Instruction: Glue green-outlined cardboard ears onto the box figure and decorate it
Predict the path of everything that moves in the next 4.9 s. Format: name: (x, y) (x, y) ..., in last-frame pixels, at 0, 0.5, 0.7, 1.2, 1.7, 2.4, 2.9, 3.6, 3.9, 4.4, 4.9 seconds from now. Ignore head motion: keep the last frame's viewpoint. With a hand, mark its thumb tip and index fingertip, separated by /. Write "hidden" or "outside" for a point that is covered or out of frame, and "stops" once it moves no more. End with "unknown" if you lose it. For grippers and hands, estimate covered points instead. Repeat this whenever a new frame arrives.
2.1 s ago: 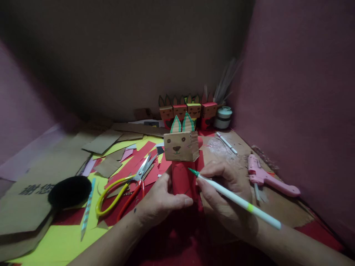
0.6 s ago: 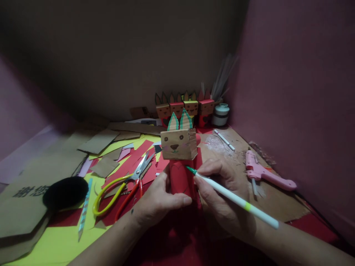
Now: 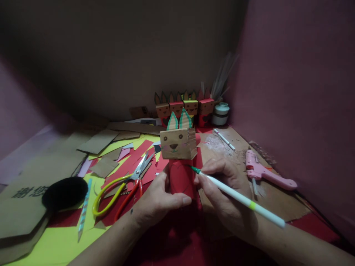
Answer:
white marker with green tip: (238, 196) (235, 197) (234, 198) (234, 198) (234, 200) (234, 200) (231, 202) (236, 201) (238, 202) (233, 204) (239, 205)
left hand: (196, 198)/(190, 177) (196, 197)/(190, 176) (196, 198)/(190, 175) (197, 199)/(190, 175) (198, 199)/(190, 173) (198, 200)/(190, 173) (197, 201)/(191, 169) (198, 199)/(191, 170) (198, 200)/(191, 171) (198, 202)/(192, 170) (197, 201)/(191, 174)
right hand: (201, 175)/(205, 178) (199, 177)/(203, 180) (197, 177)/(202, 179) (198, 178)/(202, 180) (196, 181)/(202, 183) (197, 182)/(201, 184) (195, 184)/(198, 187) (199, 181)/(203, 185) (200, 180)/(204, 182) (196, 185)/(200, 186) (201, 181)/(204, 184)

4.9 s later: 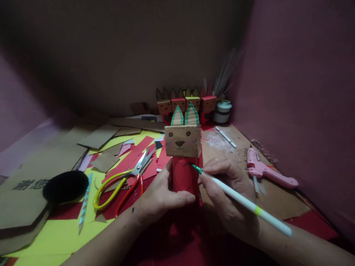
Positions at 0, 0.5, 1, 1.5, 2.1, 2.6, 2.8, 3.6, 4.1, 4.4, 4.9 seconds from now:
white marker with green tip: (242, 199) (236, 199) (236, 200) (239, 201) (240, 204) (234, 204) (236, 203) (240, 203) (238, 203) (233, 207) (233, 207)
right hand: (203, 176)/(206, 178) (199, 180)/(203, 182) (199, 180)/(203, 180) (201, 179)/(205, 178) (202, 180)/(206, 179) (197, 184)/(201, 186) (198, 182)/(202, 181) (202, 179)/(206, 179) (200, 181)/(204, 180) (196, 187)/(199, 187) (197, 186)/(199, 184)

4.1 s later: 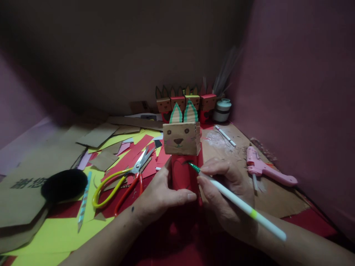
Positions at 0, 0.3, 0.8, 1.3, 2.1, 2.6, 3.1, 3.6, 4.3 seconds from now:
white marker with green tip: (237, 200) (232, 205) (233, 204) (235, 204) (235, 205) (233, 206) (232, 206) (231, 206) (227, 209)
right hand: (199, 179)/(203, 178) (196, 185)/(199, 184) (196, 183)/(199, 182) (199, 182)/(199, 182) (200, 181)/(201, 178) (200, 181)/(201, 181) (200, 182)/(200, 182) (199, 183)/(200, 183) (195, 185)/(195, 187)

